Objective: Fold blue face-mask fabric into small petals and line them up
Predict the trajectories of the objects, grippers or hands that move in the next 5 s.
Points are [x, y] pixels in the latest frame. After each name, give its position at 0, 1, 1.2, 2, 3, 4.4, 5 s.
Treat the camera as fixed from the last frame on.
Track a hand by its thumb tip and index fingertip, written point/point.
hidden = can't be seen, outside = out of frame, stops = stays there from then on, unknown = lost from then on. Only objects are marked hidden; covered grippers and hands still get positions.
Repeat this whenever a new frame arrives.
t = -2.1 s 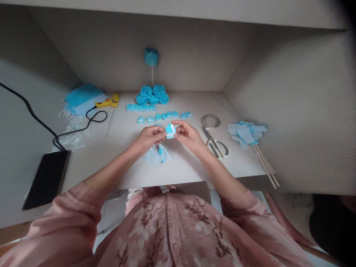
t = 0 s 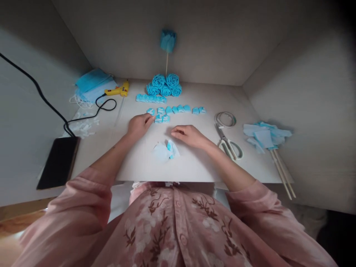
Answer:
blue and white mask fabric square: [172, 150] [180, 127] [180, 126] [180, 124] [179, 124] stops
left hand: [155, 118]/[152, 124] [183, 123]/[177, 127] [178, 120]/[173, 127] [173, 116]/[173, 124] [174, 116]/[171, 122] [176, 120]/[169, 126] [176, 117]/[175, 122]
right hand: [172, 133]/[171, 135] [182, 118]/[181, 108] [187, 115]/[191, 99] [188, 117]/[186, 107] [187, 118]/[187, 105] [185, 118]/[184, 124] [186, 118]/[184, 119]

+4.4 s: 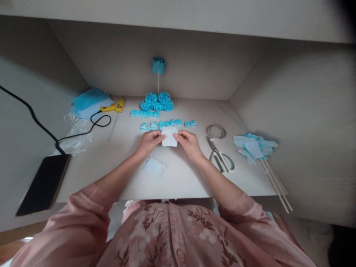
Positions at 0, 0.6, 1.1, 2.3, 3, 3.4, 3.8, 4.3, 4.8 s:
blue and white mask fabric square: [170, 136] [171, 135] [173, 139] [167, 129] [170, 134] [174, 134] stops
left hand: [167, 134]/[160, 141] [167, 132]/[166, 136] [168, 134]/[164, 142] [159, 124]/[164, 132] [165, 131]/[163, 138] [165, 130]/[165, 138] [166, 134]/[164, 139] [166, 133]/[166, 138] [169, 137]/[166, 140]
right hand: [175, 132]/[175, 138] [176, 132]/[175, 133] [180, 130]/[179, 133] [174, 141]/[164, 134] [173, 134]/[170, 137] [175, 134]/[175, 134] stops

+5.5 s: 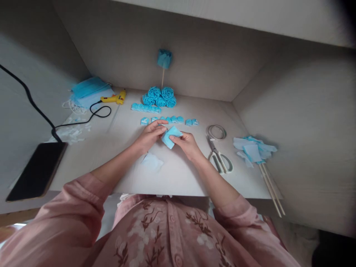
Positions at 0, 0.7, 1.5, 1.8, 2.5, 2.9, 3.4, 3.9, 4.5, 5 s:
blue and white mask fabric square: [171, 137] [168, 133] [167, 133] [166, 133] [166, 133] [173, 131] [168, 130] [170, 133] [163, 126] [167, 130]
left hand: [167, 128]/[167, 124] [163, 125]/[161, 115] [165, 127]/[161, 115] [165, 126]/[161, 115] [163, 127]/[163, 119] [166, 127]/[170, 120] [166, 130]/[165, 118] [170, 133]/[169, 120] [166, 128]/[164, 127] [169, 129]/[169, 129]
right hand: [170, 137]/[170, 140] [174, 131]/[175, 138] [173, 133]/[174, 136] [173, 133]/[174, 136] [175, 132]/[174, 135] [178, 129]/[179, 131] [187, 123]/[180, 122] [175, 132]/[177, 133] [181, 129]/[179, 124] [173, 133]/[173, 133]

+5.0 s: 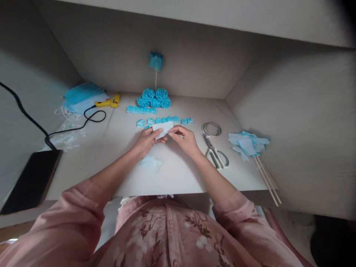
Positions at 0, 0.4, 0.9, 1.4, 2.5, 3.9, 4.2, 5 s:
left hand: [164, 129]/[165, 129] [168, 134]/[167, 130] [165, 133]/[162, 128] [164, 132]/[162, 124] [163, 129]/[161, 132] [166, 133]/[164, 140] stops
right hand: [169, 133]/[169, 133] [172, 131]/[171, 132] [170, 132]/[170, 121] [170, 133]/[168, 124] [176, 130]/[175, 116] [170, 131]/[171, 125] [170, 131]/[171, 120] [168, 134]/[167, 126]

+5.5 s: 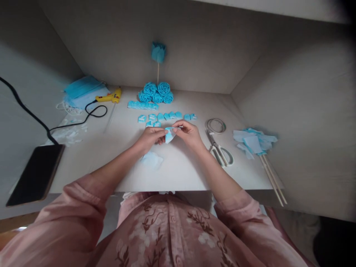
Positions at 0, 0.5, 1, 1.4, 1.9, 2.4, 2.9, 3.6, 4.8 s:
blue and white mask fabric square: [170, 134] [168, 134] [166, 131] [169, 131] [168, 132] [169, 134] [165, 127] [163, 124] [167, 124]
left hand: [169, 132]/[166, 139] [169, 129]/[165, 136] [166, 127]/[163, 131] [167, 128]/[164, 133] [168, 130]/[164, 134] [169, 131]/[165, 135] [164, 125]/[161, 127] [163, 123]/[159, 126] [167, 127]/[165, 128]
right hand: [172, 129]/[172, 128] [173, 132]/[170, 132] [172, 126]/[169, 125] [169, 131]/[172, 135] [170, 129]/[173, 134] [173, 127]/[174, 131] [172, 131]/[170, 117] [168, 133]/[165, 133] [170, 129]/[172, 119]

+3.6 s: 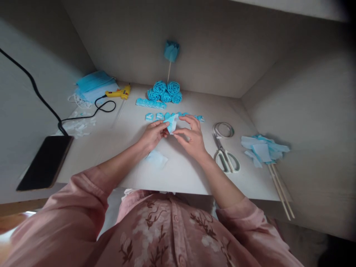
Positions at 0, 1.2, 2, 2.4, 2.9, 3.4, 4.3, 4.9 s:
blue and white mask fabric square: [171, 124] [176, 124] [177, 125] [176, 126] [178, 129] [177, 131] stops
left hand: [171, 123]/[167, 125] [176, 127]/[173, 128] [176, 129]/[174, 130] [176, 131]/[173, 132] [179, 132]/[175, 134] [179, 134]/[173, 136] [178, 131]/[174, 133] [177, 131]/[174, 132]
right hand: [176, 133]/[173, 133] [178, 129]/[180, 120] [177, 130]/[179, 116] [176, 132]/[175, 121] [179, 130]/[176, 123] [180, 129]/[178, 125] [183, 130]/[173, 128] [182, 130]/[174, 128]

